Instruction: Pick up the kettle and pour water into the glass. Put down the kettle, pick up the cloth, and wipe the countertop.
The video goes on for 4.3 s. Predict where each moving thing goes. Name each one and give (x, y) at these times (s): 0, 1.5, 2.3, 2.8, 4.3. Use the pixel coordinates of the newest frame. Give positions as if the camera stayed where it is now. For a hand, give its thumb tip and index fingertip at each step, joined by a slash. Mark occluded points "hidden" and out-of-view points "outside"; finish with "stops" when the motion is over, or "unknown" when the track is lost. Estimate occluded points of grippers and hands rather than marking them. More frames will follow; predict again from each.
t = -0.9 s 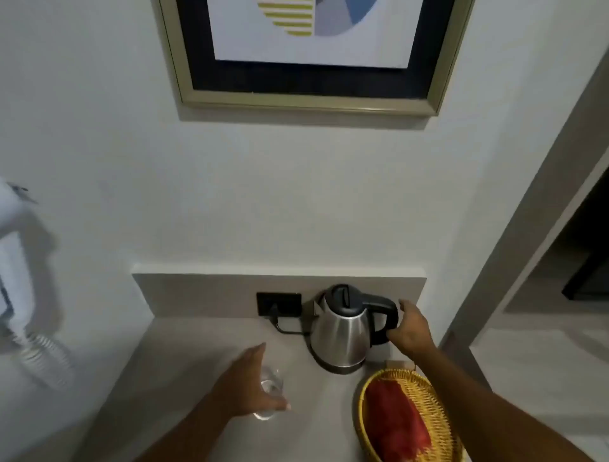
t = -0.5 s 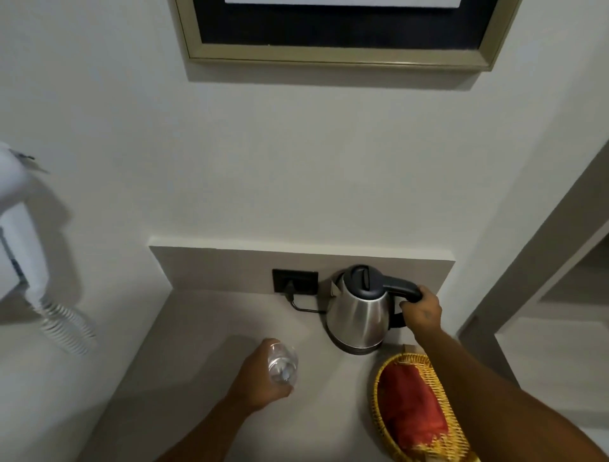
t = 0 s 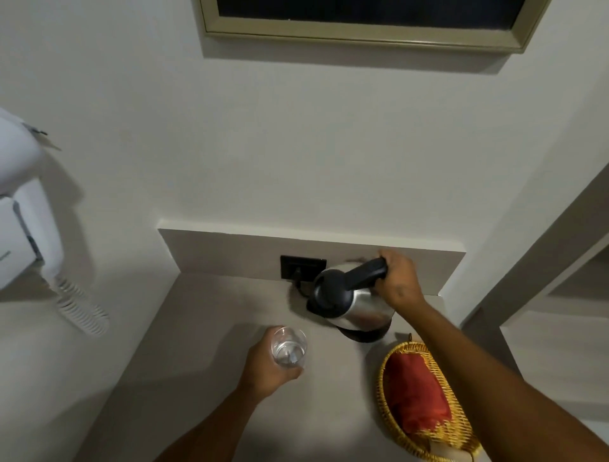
stainless steel electric kettle: (352, 300) (318, 290) (327, 309) (356, 295) (366, 295)
red cloth: (415, 392) (415, 392) (415, 392) (415, 392) (402, 358)
left hand: (300, 377)/(290, 336) (302, 378)/(288, 341) (301, 377)/(290, 338) (297, 379)/(289, 337) (295, 381)/(272, 334)
right hand: (375, 277)/(371, 270) (295, 282)/(294, 275) (343, 285)/(341, 282) (399, 286)/(393, 276) (394, 349)/(410, 339)

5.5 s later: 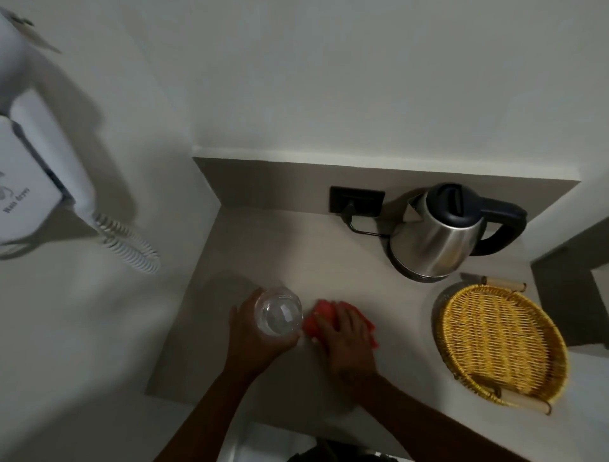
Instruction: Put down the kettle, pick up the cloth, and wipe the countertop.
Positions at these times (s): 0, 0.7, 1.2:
clear drinking glass: (279, 314) (332, 292) (342, 290)
red cloth: (339, 322) (379, 305) (388, 298)
left hand: (297, 330)/(276, 295) (351, 314)/(332, 275) (358, 315)/(343, 274)
right hand: (314, 338)/(315, 313) (369, 315)/(382, 294) (384, 304)/(392, 283)

